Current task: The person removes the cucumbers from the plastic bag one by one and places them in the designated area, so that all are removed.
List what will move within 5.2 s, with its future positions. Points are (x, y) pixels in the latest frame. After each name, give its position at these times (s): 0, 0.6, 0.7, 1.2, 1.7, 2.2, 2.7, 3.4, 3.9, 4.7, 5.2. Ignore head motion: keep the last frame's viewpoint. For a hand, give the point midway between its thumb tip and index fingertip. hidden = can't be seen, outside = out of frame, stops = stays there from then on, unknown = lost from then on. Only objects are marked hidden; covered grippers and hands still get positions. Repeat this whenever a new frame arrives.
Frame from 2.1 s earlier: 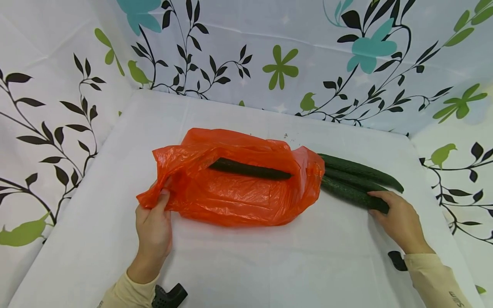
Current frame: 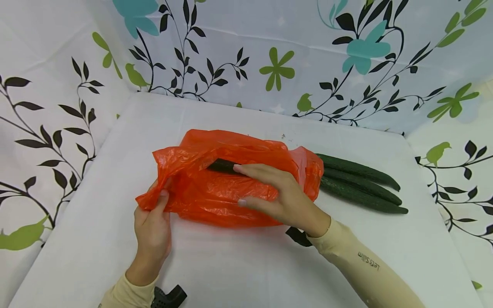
dark green cucumber: (233, 168) (233, 168) (233, 168) (233, 168) (246, 171) (244, 170) (241, 171) (238, 181) (232, 191) (227, 194) (264, 151)
right hand: (235, 185) (230, 174) (231, 173) (236, 173) (246, 173) (248, 167) (248, 170) (252, 182) (256, 192) (258, 201) (273, 191)

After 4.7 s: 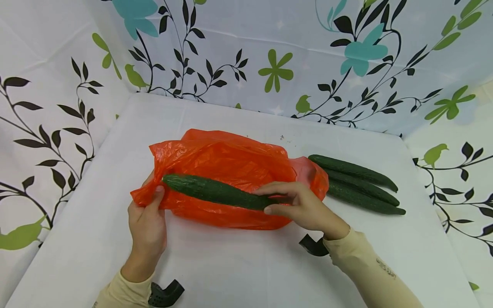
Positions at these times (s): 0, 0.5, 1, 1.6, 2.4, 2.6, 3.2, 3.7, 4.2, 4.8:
dark green cucumber: (223, 193) (262, 150) (350, 113) (382, 131) (361, 171) (362, 185) (362, 199) (360, 203) (358, 211) (356, 212)
left hand: (156, 173) (154, 173) (151, 173) (150, 173) (146, 176) (146, 175) (148, 175) (148, 176) (150, 178) (152, 178)
right hand: (256, 201) (271, 191) (310, 173) (355, 176) (377, 192) (376, 198) (379, 207) (378, 210) (376, 217) (373, 221)

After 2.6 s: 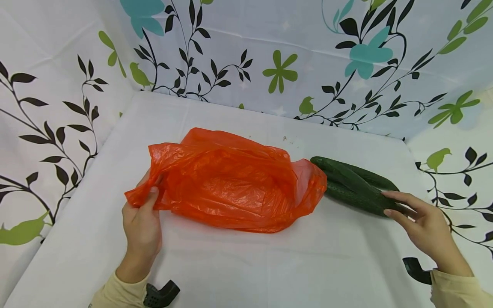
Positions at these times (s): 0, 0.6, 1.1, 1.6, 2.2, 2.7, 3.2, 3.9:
dark green cucumber: (364, 188) (364, 202) (361, 207) (359, 214) (357, 216) (355, 215) (352, 214) (349, 214)
left hand: (149, 174) (151, 174) (151, 174) (152, 176) (154, 176) (157, 178) (157, 177) (129, 139)
right hand: (378, 202) (381, 211) (380, 214) (377, 221) (374, 225) (365, 222) (356, 215) (347, 202)

